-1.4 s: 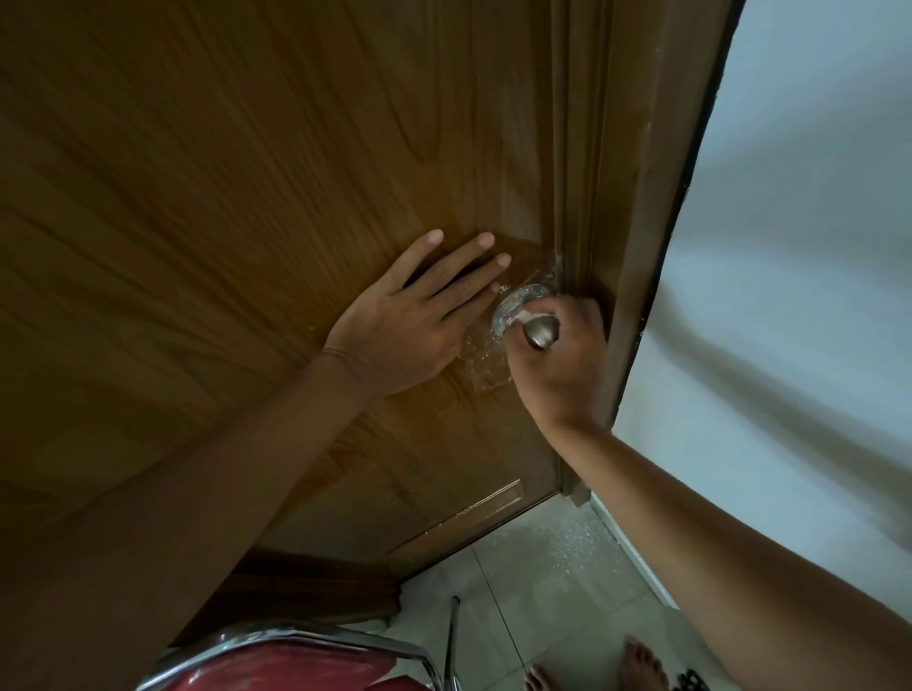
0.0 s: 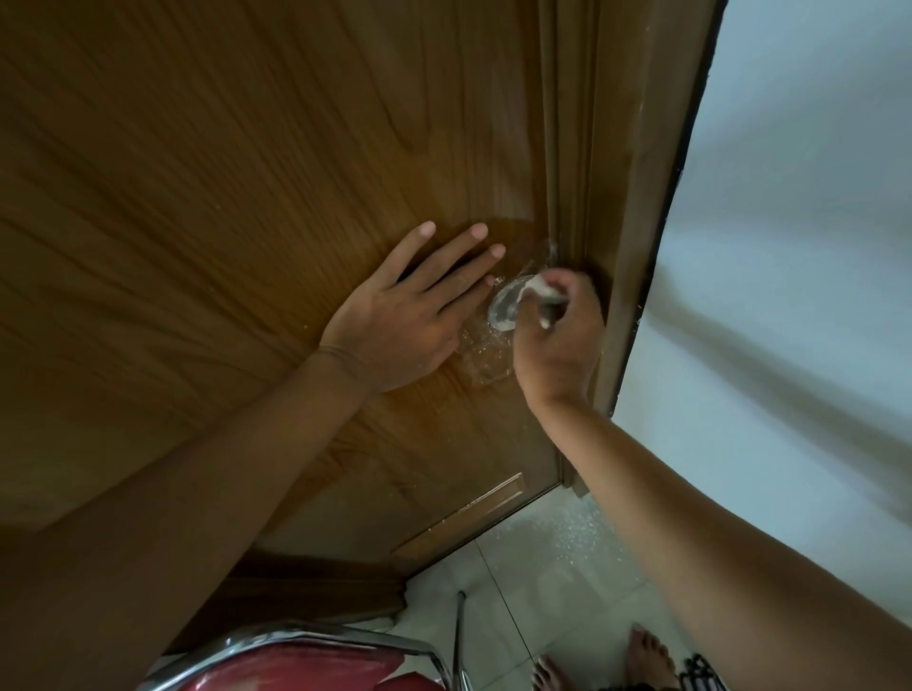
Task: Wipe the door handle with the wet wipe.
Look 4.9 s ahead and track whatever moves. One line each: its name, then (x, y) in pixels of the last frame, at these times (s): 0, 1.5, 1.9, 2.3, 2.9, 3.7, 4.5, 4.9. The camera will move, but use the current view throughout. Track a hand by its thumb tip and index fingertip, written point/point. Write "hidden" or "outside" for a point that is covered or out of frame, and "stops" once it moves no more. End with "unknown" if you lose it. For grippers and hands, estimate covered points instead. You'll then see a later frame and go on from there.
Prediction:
white wet wipe: (539, 288) (507, 312) (511, 308) (543, 296) (535, 292) (524, 287) (531, 294) (538, 296)
left hand: (462, 302)/(486, 257) (454, 298)/(483, 242) (462, 293)/(494, 242) (482, 283)/(508, 232) stops
right hand: (529, 286)/(541, 272) (498, 300)/(497, 294) (500, 294)/(502, 287) (540, 279)/(543, 272) (544, 297)/(547, 297) (517, 293)/(516, 285) (535, 291)/(539, 280) (540, 303)/(541, 301)

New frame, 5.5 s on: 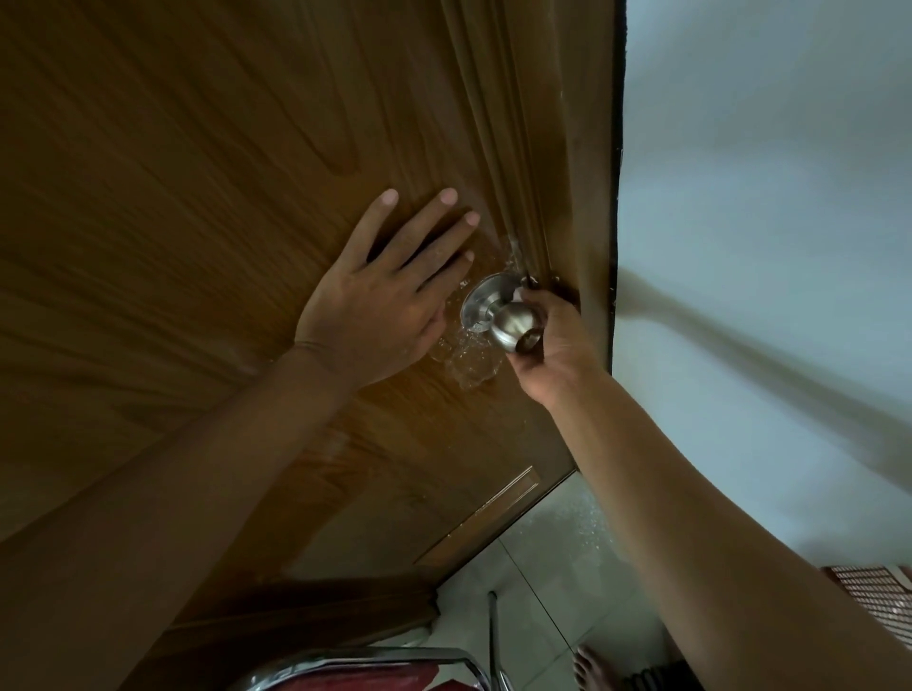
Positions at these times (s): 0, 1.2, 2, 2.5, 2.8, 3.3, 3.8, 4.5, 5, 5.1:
white wet wipe: (519, 295) (528, 286) (515, 271) (499, 244) (508, 276) (489, 270) (489, 255) (480, 267) (465, 298) (446, 304)
left hand: (447, 287)/(461, 237) (450, 290)/(462, 240) (453, 295)/(465, 240) (455, 290)/(459, 234) (413, 300)/(429, 239) (414, 303)/(430, 243) (411, 310)/(428, 251) (399, 333)/(412, 269) (396, 339)/(407, 277) (399, 340)/(408, 278)
right hand: (507, 299)/(517, 302) (519, 301)/(523, 295) (514, 270)/(522, 266) (508, 228)/(507, 234) (512, 268)/(513, 261) (497, 272)/(496, 263) (483, 268)/(487, 257) (474, 274)/(477, 260) (453, 301)/(449, 289) (452, 319)/(442, 311)

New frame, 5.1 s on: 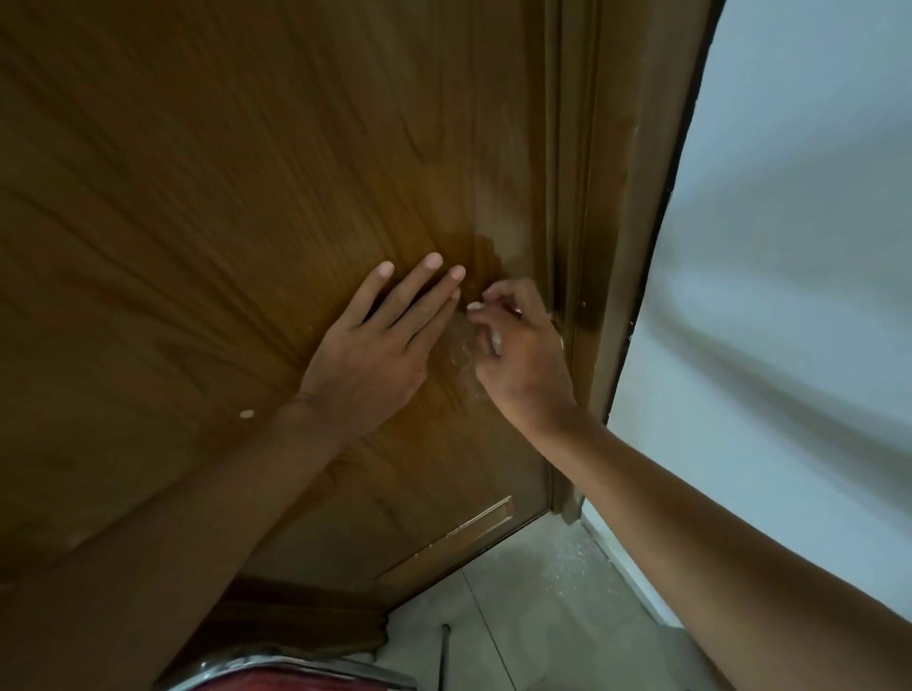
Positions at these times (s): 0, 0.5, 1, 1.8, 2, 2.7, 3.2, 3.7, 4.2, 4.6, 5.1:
white wet wipe: (477, 308) (476, 294) (449, 338) (443, 365) (472, 374) (510, 361) (480, 356) (495, 357) (508, 376) (500, 370) (524, 357)
left hand: (430, 332)/(452, 274) (436, 336)/(450, 283) (431, 364)/(429, 320) (431, 377)/(421, 341) (438, 389)/(426, 357) (452, 385)/(442, 353) (460, 371)/(454, 335) (461, 371)/(453, 336) (462, 372)/(452, 335) (468, 377)/(457, 343) (477, 365)/(473, 326)
right hand: (480, 323)/(472, 315) (489, 300)/(475, 291) (461, 359)/(449, 339) (463, 372)/(449, 367) (486, 379)/(477, 374) (519, 369)/(516, 359) (490, 362)/(489, 355) (502, 366)/(503, 358) (511, 387)/(512, 378) (507, 382)/(505, 372) (530, 369)/(531, 355)

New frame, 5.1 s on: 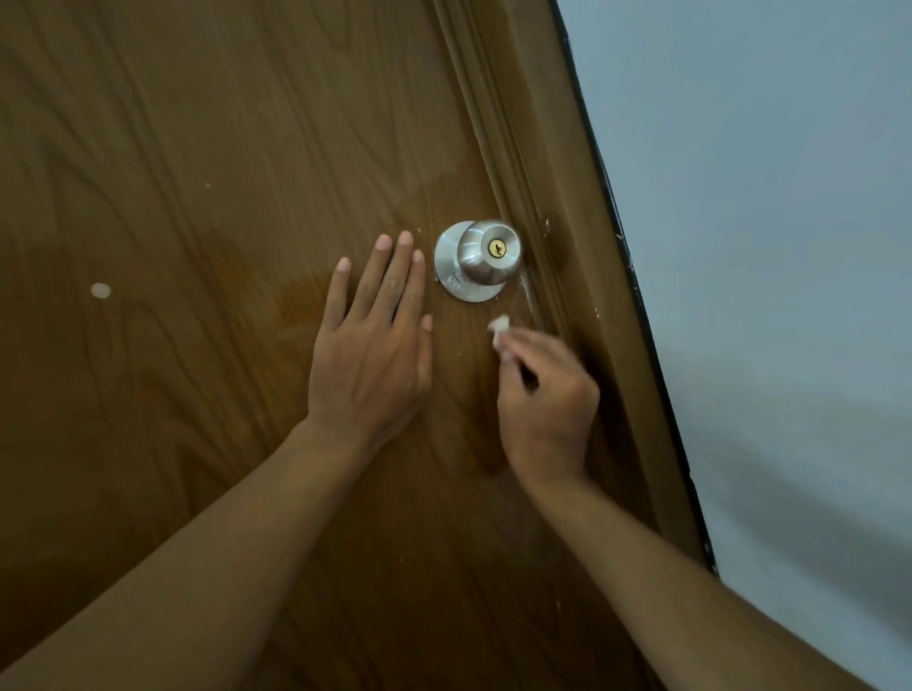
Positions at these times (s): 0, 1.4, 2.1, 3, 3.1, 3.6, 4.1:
white wet wipe: (499, 329) (482, 293) (449, 279) (470, 289) (453, 263) (469, 284) (492, 296)
left hand: (422, 310)/(408, 243) (423, 291)/(408, 226) (419, 290)/(402, 230) (453, 295)/(452, 277) (441, 273)/(443, 251) (457, 289)/(455, 270) (479, 295)/(475, 289)
right hand: (512, 351)/(509, 328) (491, 305)/(487, 285) (453, 289)/(460, 277) (505, 238)/(513, 207) (506, 239)/(513, 209) (515, 246)/(514, 215) (515, 247)/(514, 216)

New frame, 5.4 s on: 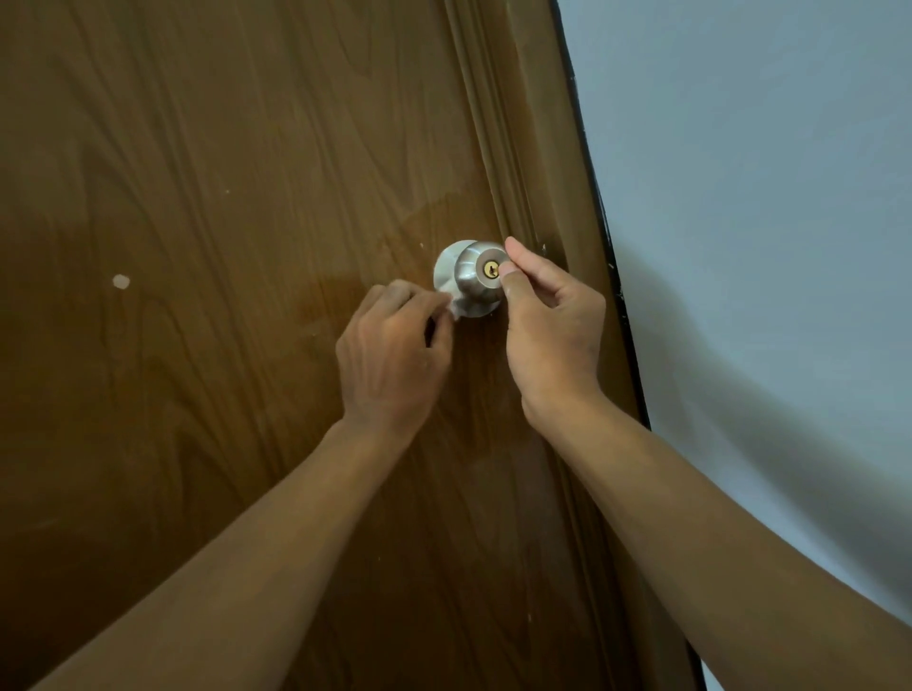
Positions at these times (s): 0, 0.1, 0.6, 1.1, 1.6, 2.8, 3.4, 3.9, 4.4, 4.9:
white wet wipe: (456, 305) (468, 307) (485, 312) (476, 309) (463, 305) (484, 306) (482, 304) (473, 304) (512, 294) (498, 292)
left hand: (443, 308)/(441, 298) (458, 307)/(457, 300) (465, 304)/(461, 309) (448, 302)/(445, 283) (443, 297)/(440, 242) stops
right hand: (511, 268)/(511, 242) (510, 267)/(511, 240) (514, 319)/(509, 288) (499, 293)/(501, 277) (500, 289)/(504, 271) (488, 304)/(494, 278) (486, 305)/(491, 286) (471, 314)/(473, 295) (498, 302)/(501, 279) (501, 310)/(508, 288)

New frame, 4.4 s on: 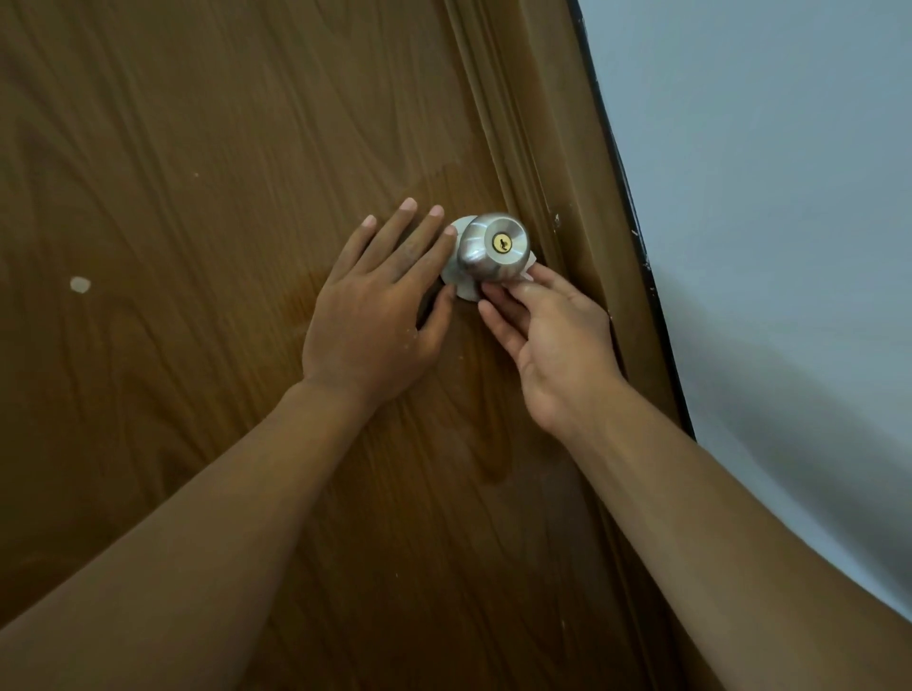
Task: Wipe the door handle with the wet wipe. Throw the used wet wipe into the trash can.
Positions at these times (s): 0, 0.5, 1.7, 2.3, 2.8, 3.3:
white wet wipe: (524, 272) (512, 270) (489, 223) (494, 145) (621, 28) hidden
left hand: (444, 280)/(439, 218) (446, 281)/(440, 219) (493, 283)/(469, 223) (441, 202)/(447, 192) (536, 140)/(544, 181) unknown
right hand: (510, 282)/(511, 257) (516, 290)/(522, 264) (507, 234)/(510, 214) (505, 145)/(504, 143) (609, 31)/(619, 27) unknown

